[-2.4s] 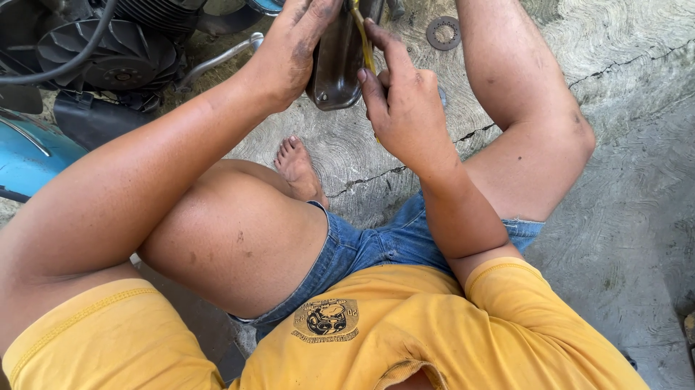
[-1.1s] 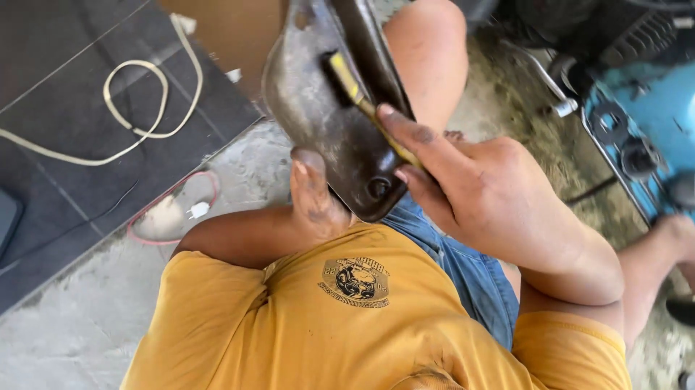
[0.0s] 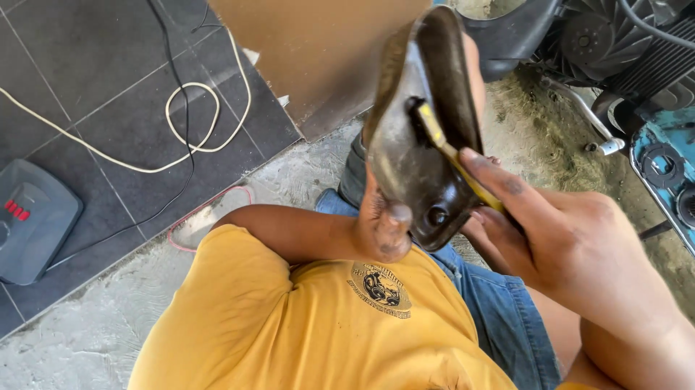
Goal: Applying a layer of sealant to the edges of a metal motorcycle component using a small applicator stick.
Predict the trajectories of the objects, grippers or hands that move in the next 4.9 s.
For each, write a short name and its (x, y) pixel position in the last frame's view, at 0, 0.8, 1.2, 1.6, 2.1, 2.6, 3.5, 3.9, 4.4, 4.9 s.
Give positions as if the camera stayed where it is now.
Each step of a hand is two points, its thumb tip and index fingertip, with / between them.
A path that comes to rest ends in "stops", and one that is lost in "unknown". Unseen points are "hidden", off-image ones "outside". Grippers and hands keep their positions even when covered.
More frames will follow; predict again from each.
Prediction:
dark metal cover pan: (421, 130) outside outside outside outside outside outside outside outside outside
yellow toothbrush-style applicator: (456, 158) outside outside outside outside outside outside outside outside outside
left hand: (409, 213)/(394, 143) outside outside outside outside (665, 116)/outside (677, 128)/outside (672, 119)/outside (680, 124)/outside (683, 96)/outside
right hand: (478, 218)/(476, 159) outside outside outside outside outside outside outside outside outside

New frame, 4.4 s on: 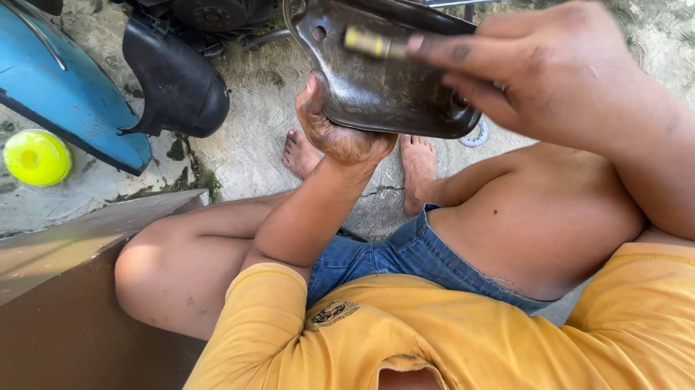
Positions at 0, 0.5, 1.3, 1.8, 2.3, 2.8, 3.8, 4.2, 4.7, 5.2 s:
dark metal cover pan: (382, 67) (374, 57) (352, 56) (350, 53) (349, 48) (354, 49) (372, 51) (381, 66) (390, 67) (382, 57)
yellow toothbrush-style applicator: (404, 50) (417, 78) (420, 53) (401, 69) (393, 56) (410, 58) (389, 94) (390, 43) (379, 60) (388, 54)
left hand: (311, 83)/(344, 43) (282, 76)/(311, 28) (263, 80)/(288, 30) (262, 78)/(289, 28) (264, 78)/(288, 29) (269, 74)/(292, 32) (296, 72)/(320, 21) (315, 74)/(344, 34) (317, 69)/(353, 30) (315, 70)/(348, 20)
right hand: (458, 78)/(417, 56) (478, 74)/(438, 52) (471, 73)/(431, 44) (463, 89)/(412, 56) (449, 78)/(401, 58) (466, 88)/(418, 66) (452, 104)/(400, 89) (442, 82)/(400, 52) (439, 83)/(392, 53) (444, 84)/(403, 49)

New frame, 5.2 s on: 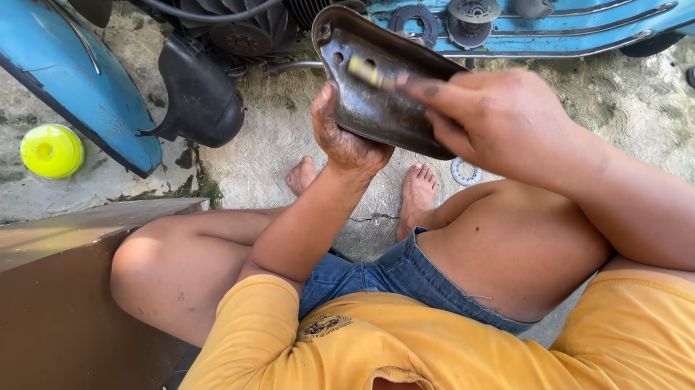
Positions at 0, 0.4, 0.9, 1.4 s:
yellow toothbrush-style applicator: (393, 83) (405, 77) (398, 93) (404, 105)
right hand: (438, 113)/(405, 80) (449, 110)/(415, 83) (447, 105)/(411, 80) (451, 121)/(418, 97)

